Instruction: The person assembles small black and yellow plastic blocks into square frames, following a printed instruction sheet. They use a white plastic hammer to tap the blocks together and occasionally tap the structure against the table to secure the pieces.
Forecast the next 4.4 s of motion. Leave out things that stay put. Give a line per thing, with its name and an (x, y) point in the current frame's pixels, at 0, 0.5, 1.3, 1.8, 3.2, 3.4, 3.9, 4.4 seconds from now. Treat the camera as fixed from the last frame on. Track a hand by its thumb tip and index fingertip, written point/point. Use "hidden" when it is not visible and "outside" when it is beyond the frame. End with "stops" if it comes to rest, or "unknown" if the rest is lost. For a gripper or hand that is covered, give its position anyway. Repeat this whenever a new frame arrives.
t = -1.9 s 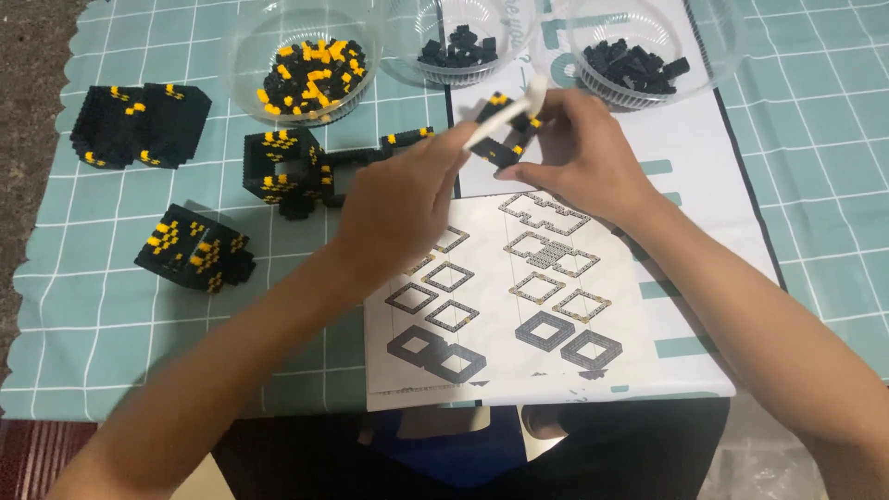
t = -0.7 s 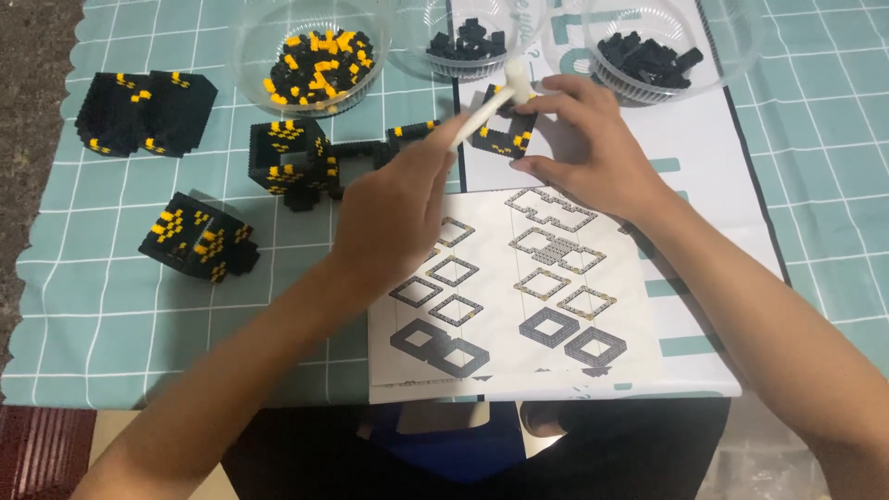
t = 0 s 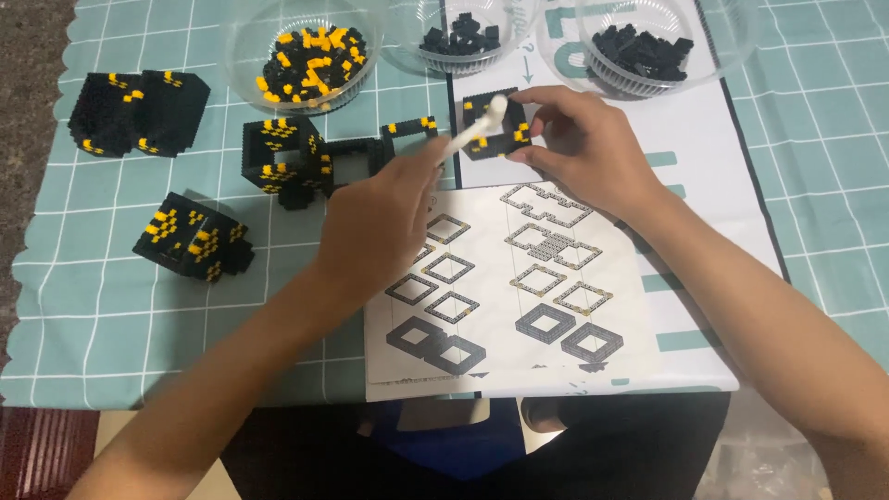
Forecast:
white plastic hammer: (475, 129) (445, 126) (463, 132) (474, 125) (460, 74) (467, 126) (484, 129) (483, 122)
left hand: (436, 178)/(446, 141) (412, 182)/(423, 140) (425, 187)/(435, 144) (433, 178)/(448, 126) (416, 134)/(427, 86) (438, 178)/(442, 143) (443, 183)/(456, 131) (443, 179)/(456, 123)
right hand: (516, 156)/(514, 100) (515, 156)/(514, 103) (514, 157)/(518, 107) (512, 162)/(520, 105) (511, 159)/(523, 64) (516, 156)/(522, 72) stops

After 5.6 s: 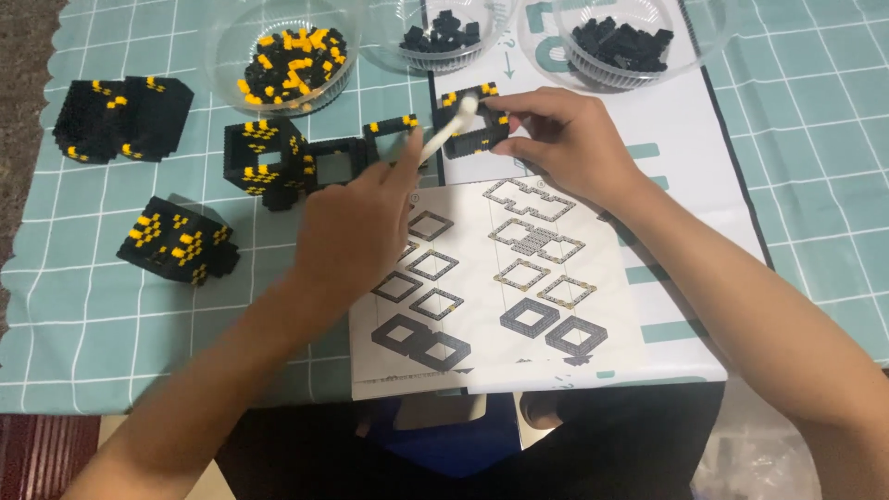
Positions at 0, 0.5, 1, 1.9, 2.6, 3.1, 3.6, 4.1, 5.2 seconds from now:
white plastic hammer: (447, 131) (445, 133) (470, 140) (362, 66) (365, 100) (371, 105) (375, 106) (375, 106) (387, 109)
tall black and yellow block frame: (474, 121) (466, 121) (464, 121) (466, 125) (479, 113) (481, 124) (486, 129) (490, 135) (493, 143)
left hand: (409, 190)/(419, 130) (408, 194)/(419, 134) (428, 190)/(441, 138) (341, 126)/(342, 77) (340, 138)/(353, 97) (346, 143)/(355, 100) (347, 143)/(363, 102) (349, 144)/(359, 103) (364, 151)/(366, 110)
right hand: (496, 152)/(489, 109) (493, 156)/(483, 109) (495, 153)/(486, 120) (482, 172)/(495, 119) (500, 136)/(502, 99) (500, 137)/(494, 98) (507, 134)/(496, 96) (519, 150)/(496, 104) (530, 144)/(487, 97)

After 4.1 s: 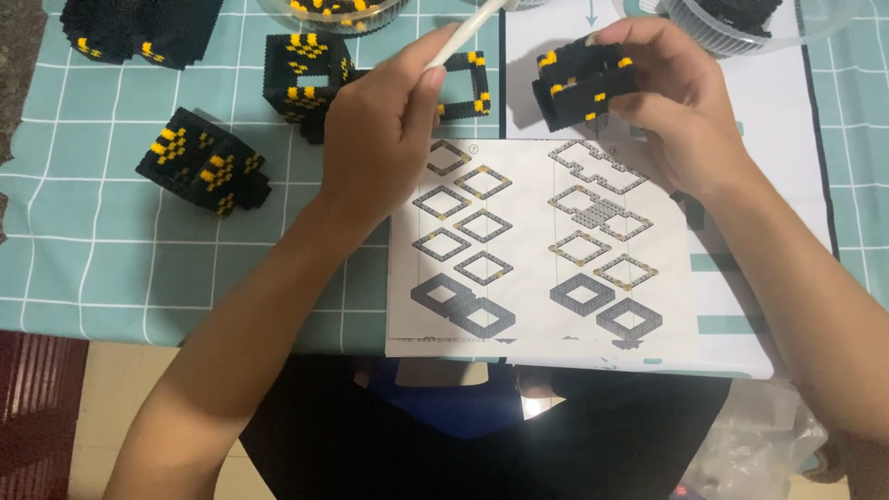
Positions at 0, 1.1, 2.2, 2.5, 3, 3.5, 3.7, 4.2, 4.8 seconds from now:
white plastic hammer: (467, 29) (483, 34) (463, 51) (448, 44) (490, 62) (504, 79) (508, 85) (502, 74) (351, 33)
tall black and yellow block frame: (585, 85) (591, 93) (563, 92) (546, 105) (541, 118) (536, 123) (535, 125) (531, 118) (593, 108)
left hand: (430, 71)/(446, 23) (448, 83)/(456, 33) (524, 161)/(502, 102) (514, 146)/(489, 93) (514, 175)/(493, 131) (522, 181)/(482, 149) (523, 186)/(486, 151) (519, 182)/(505, 126) (414, 35)/(375, 63)
right hand: (616, 107)/(602, 48) (637, 101)/(588, 38) (596, 96)/(569, 67) (583, 124)/(572, 113) (573, 142)/(556, 65) (572, 135)/(552, 71) (570, 136)/(548, 71) (581, 109)/(542, 84) (619, 53)/(581, 40)

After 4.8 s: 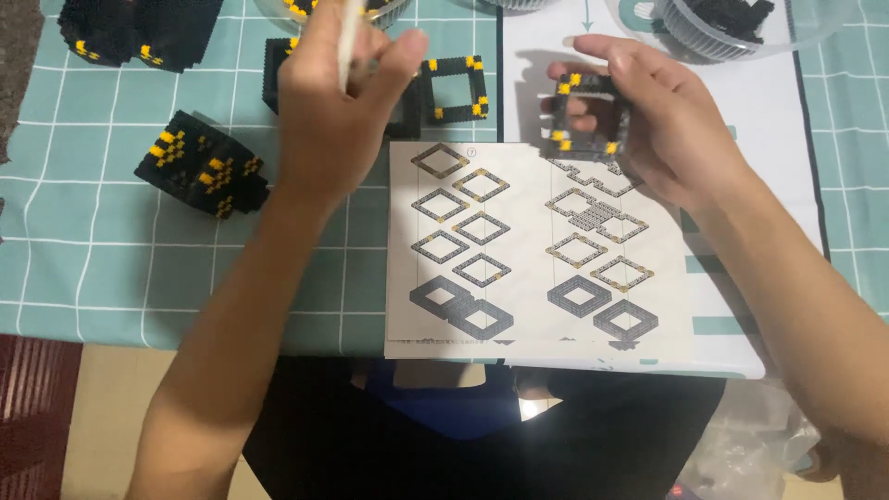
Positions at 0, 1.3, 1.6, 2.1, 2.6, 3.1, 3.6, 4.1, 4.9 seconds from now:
white plastic hammer: (349, 39) (408, 54) (414, 63) (412, 36) (457, 105) (435, 71) (465, 95) (528, 184) (440, 85)
tall black and yellow block frame: (589, 115) (535, 92) stops
thin black block frame with yellow corners: (456, 89) (409, 88) (416, 88) (449, 75) (497, 122) (507, 119) (506, 124) (523, 100) (518, 103)
black block frame with two yellow studs: (408, 108) (408, 108) (408, 108) (410, 82) (434, 170) (423, 136) (432, 151) (489, 233) (477, 237)
left hand: (412, 41)/(373, 68) (375, 139)/(355, 104) (379, 128)/(362, 104) (388, 119)/(373, 72) (427, 219)/(404, 158) (435, 173)/(415, 106) (447, 190)/(441, 127) (487, 278)/(480, 213) (403, 101)/(427, 76)
right hand: (614, 59)/(576, 46) (469, 134)/(469, 50) (461, 123)/(448, 30) (512, 114)/(513, 29) (536, 165)/(538, 83) (544, 165)/(548, 83) (545, 166)/(551, 83) (559, 151)/(575, 61) (561, 154)/(582, 58)

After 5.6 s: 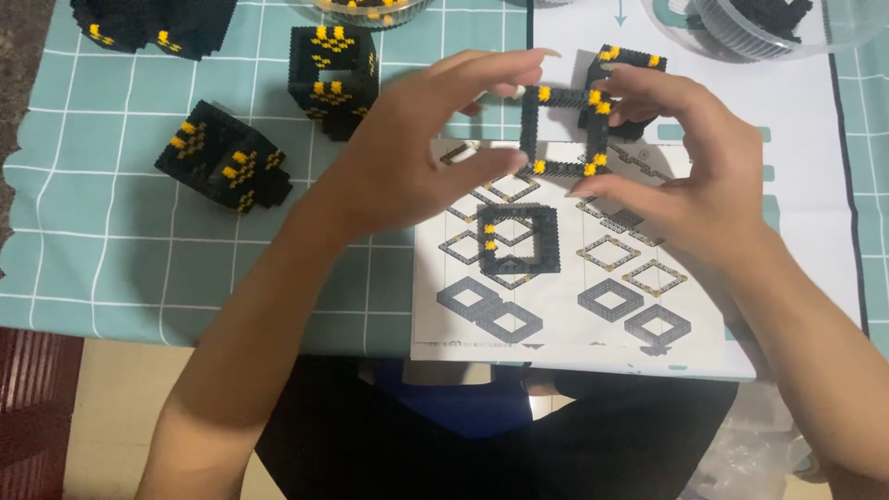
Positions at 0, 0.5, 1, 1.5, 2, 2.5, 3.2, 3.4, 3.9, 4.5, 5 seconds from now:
thin black block frame with yellow corners: (565, 131) (547, 145) (488, 67) (498, 95) (497, 95) (501, 105) (494, 91) (507, 114) (553, 175) (549, 192) (544, 229)
black block frame with two yellow studs: (518, 239) (518, 239) (518, 239) (542, 214) (563, 197) (563, 191) (539, 232) stops
left hand: (523, 160)/(538, 61) (535, 212)/(559, 88) (490, 120)/(442, 53) (503, 147)/(497, 31) (497, 149)/(496, 42) (503, 151)/(508, 52) (487, 145)/(482, 40) (501, 169)/(494, 53) (512, 229)/(547, 110) (511, 239)/(553, 122) (515, 264)/(574, 165)
right hand: (574, 202)/(623, 77) (559, 214)/(599, 93) (556, 307)/(520, 196) (571, 261)/(550, 177) (588, 247)/(560, 159) (588, 237)/(566, 152) (568, 290)/(532, 176) (568, 295)/(545, 199) (572, 227)/(582, 138) (574, 255)/(568, 153) (573, 286)/(568, 206)

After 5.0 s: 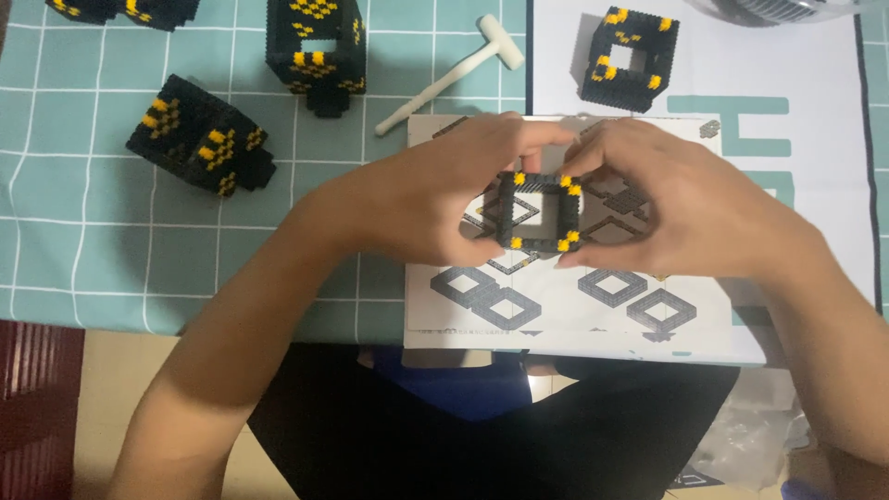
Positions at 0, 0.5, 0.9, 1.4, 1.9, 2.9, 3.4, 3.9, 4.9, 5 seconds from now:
tall black and yellow block frame: (629, 58) (629, 58) (629, 58) (651, 64) (670, 42) (618, 111) (622, 105) (644, 77) (677, 56) (663, 54)
thin black block frame with yellow corners: (542, 211) (541, 211) (533, 199) (529, 154) (523, 111) (534, 107) (515, 115) (510, 115) (537, 166) (541, 171)
black block frame with two yellow studs: (538, 221) (535, 218) (524, 207) (532, 162) (537, 119) (516, 115) (507, 119) (504, 121) (533, 170) (536, 175)
left hand: (511, 249)/(575, 141) (501, 255)/(563, 138) (506, 252)/(566, 125) (494, 209)/(537, 73) (504, 171)/(516, 50) (522, 153)/(550, 51) (489, 157)/(523, 81) (495, 175)/(508, 83) (508, 223)/(538, 135) (509, 227)/(544, 136)
right hand: (573, 271)/(568, 185) (570, 261)/(569, 177) (623, 121)/(638, 73) (620, 120)/(724, 17) (649, 99)/(707, 8) (583, 168)/(605, 66) (580, 164)/(617, 67) (642, 108)/(653, 61) (676, 109)/(704, 35) (617, 133)/(726, 22)

